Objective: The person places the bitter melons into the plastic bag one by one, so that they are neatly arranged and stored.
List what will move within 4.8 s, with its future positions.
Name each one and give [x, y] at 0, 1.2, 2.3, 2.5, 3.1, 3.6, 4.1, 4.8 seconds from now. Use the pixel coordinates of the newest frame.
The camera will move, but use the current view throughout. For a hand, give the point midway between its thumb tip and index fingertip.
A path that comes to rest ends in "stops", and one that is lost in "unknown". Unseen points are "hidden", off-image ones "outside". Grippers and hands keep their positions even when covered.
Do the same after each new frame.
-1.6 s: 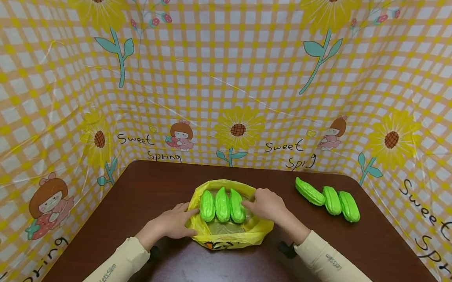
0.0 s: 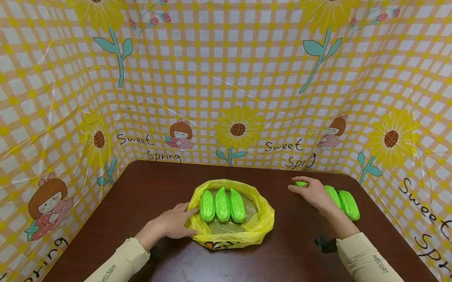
green bitter melon: [308, 190] [307, 191] [311, 192] [311, 193] [306, 193] [298, 192] [291, 191] [280, 191]
right hand: [300, 182] [318, 185] [324, 195] [323, 199] [319, 196] [312, 194] [304, 194] [295, 193]

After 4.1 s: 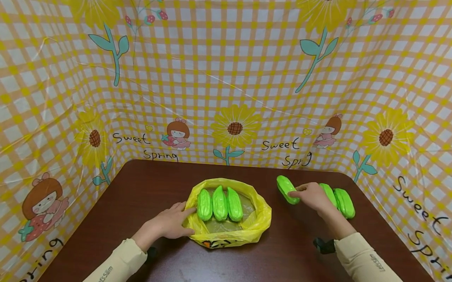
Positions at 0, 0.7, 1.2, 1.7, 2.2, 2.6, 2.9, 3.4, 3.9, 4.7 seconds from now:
green bitter melon: [287, 190] [277, 190] [271, 191] [264, 193] [256, 194] [251, 197] [247, 197] stops
right hand: [301, 192] [291, 191] [286, 192] [280, 195] [271, 196] [265, 199] [262, 198] [264, 202] [268, 203] [261, 194]

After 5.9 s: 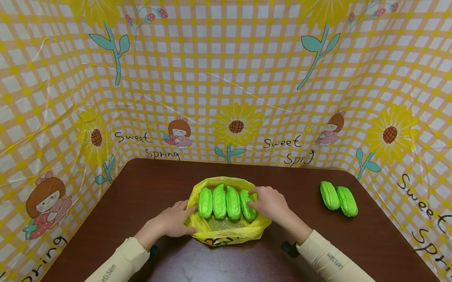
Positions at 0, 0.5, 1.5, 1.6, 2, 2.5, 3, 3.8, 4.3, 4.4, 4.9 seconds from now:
right hand: [259, 198] [259, 202] [282, 192] [286, 190] [300, 187] [314, 184] [329, 187] [336, 190] stops

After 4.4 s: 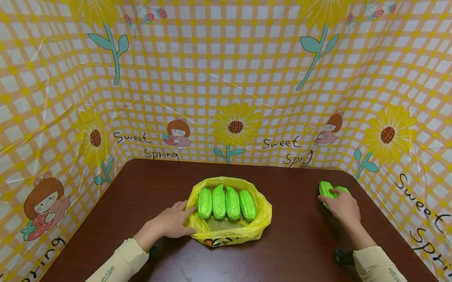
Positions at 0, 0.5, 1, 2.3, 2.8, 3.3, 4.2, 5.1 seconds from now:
green bitter melon: [328, 195] [328, 195] [329, 195] [326, 196] [322, 195] [314, 193] [294, 190] [279, 188]
right hand: [335, 191] [337, 191] [340, 191] [337, 198] [335, 197] [328, 194] [310, 191] [295, 190]

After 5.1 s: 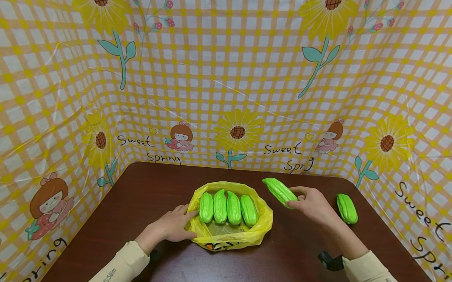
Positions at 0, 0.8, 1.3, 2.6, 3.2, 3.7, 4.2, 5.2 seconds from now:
green bitter melon: [280, 193] [262, 198] [248, 205] [231, 224] [229, 228] stops
right hand: [296, 195] [280, 200] [268, 205] [251, 220] [250, 224] [246, 223] [247, 227] [271, 208]

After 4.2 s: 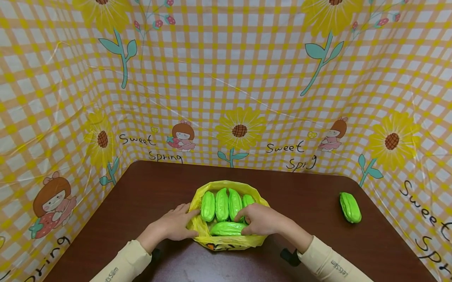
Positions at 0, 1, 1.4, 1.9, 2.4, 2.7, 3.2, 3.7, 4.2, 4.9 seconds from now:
right hand: [249, 226] [274, 208] [289, 199] [307, 190] [323, 187] [332, 188] [349, 191] [361, 196] [361, 199] [361, 208]

